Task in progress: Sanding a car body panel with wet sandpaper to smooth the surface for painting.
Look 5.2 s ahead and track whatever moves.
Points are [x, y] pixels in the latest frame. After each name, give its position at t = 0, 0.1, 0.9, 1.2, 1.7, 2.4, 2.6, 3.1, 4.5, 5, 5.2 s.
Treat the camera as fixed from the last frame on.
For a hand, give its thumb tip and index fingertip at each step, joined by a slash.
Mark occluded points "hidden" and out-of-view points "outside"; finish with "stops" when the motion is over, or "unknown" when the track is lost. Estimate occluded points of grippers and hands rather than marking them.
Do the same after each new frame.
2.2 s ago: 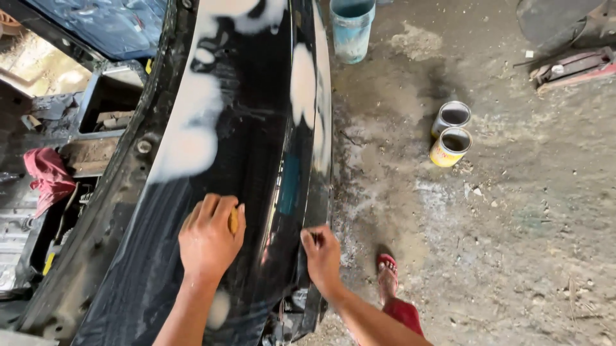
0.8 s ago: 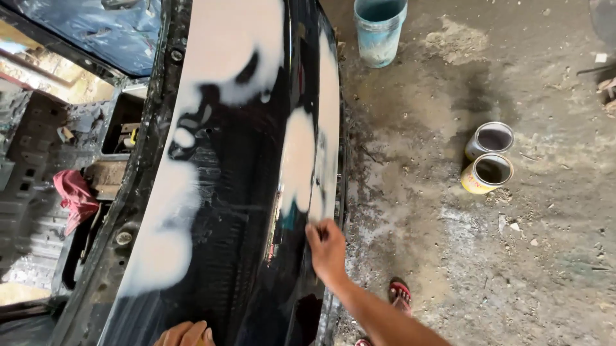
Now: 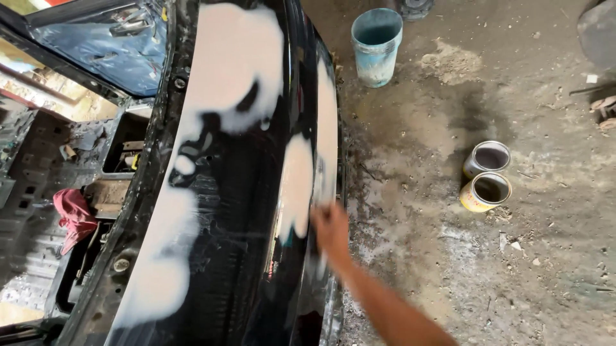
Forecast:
yellow-brown sponge: hidden hidden outside outside outside outside outside hidden [232, 154] [230, 159] [229, 160]
black sandpaper: [324, 214] [325, 223] [322, 261] [323, 217] [327, 227] [325, 245] [323, 238] [329, 170] [322, 51] [324, 58] [322, 45]
right hand: [316, 192]/[320, 200] [314, 221]/[317, 231] [313, 257]/[313, 266] [316, 209]/[324, 222] [318, 220]/[320, 229] [315, 236]/[316, 244] [316, 226]/[317, 231] [324, 166]/[325, 174] [316, 32]/[325, 38] [319, 45]/[323, 50] [316, 32]/[322, 38]

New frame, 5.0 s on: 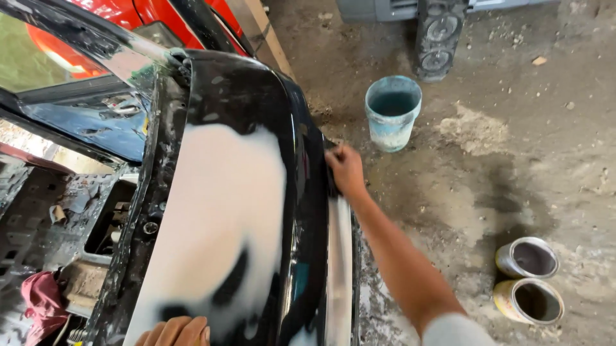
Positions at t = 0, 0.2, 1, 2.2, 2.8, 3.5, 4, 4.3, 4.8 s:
yellow-brown sponge: outside outside outside outside outside outside [202, 345] outside outside
black sandpaper: [333, 170] [331, 152] [329, 153] [341, 344] [335, 232] [343, 286] outside outside outside
left hand: [201, 323]/[202, 321] [202, 324]/[202, 322] [200, 328]/[202, 326] [202, 323]/[201, 326] [200, 326]/[202, 331] [200, 325]/[201, 331] [209, 321]/[195, 337] outside outside
right hand: [327, 154]/[333, 162] [324, 137]/[332, 145] [324, 134]/[335, 143] [327, 333]/outside [332, 219]/[334, 226] [336, 279]/[338, 289] outside [334, 344]/outside outside

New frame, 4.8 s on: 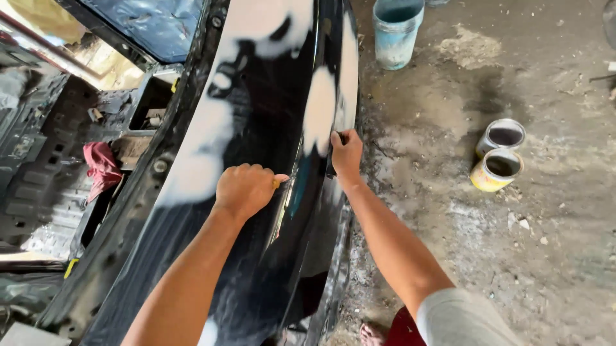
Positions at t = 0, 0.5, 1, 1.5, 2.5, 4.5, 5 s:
yellow-brown sponge: [276, 184] [269, 203] [265, 200] [257, 213] [483, 167] [390, 37] [412, 27]
black sandpaper: [335, 152] [331, 191] [313, 271] [405, 310] [509, 160] hidden hidden
left hand: [283, 178]/[258, 191] [275, 191]/[255, 207] [267, 186]/[254, 206] [257, 194]/[248, 209] [498, 153]/[485, 162] [398, 34]/[397, 34] [413, 25]/[413, 29]
right hand: [336, 135]/[337, 143] [328, 184]/[327, 193] [306, 258]/[307, 269] [388, 280]/[391, 276] [492, 141]/[475, 162] unknown

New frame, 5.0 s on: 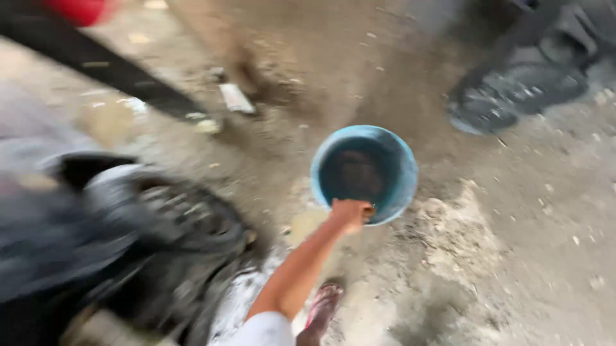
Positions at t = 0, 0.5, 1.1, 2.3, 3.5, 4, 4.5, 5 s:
yellow-brown sponge: [368, 211] outside hidden hidden hidden hidden hidden hidden
left hand: [368, 215]/[369, 210] outside unknown

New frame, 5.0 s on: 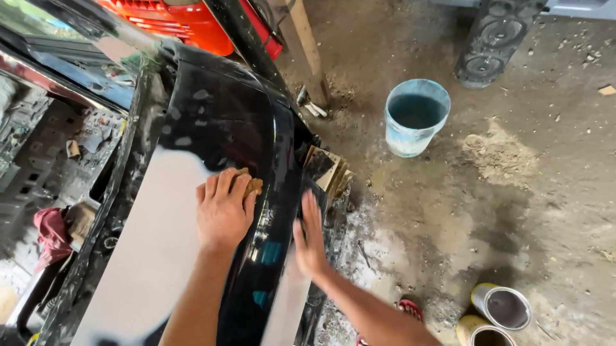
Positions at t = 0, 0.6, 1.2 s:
black sandpaper: [302, 224] [289, 264] [276, 160]
left hand: [250, 191]/[247, 179] [253, 197]/[245, 193] [244, 193]/[239, 198]
right hand: [297, 222]/[306, 194] [277, 268]/[291, 233] [265, 160]/[276, 129]

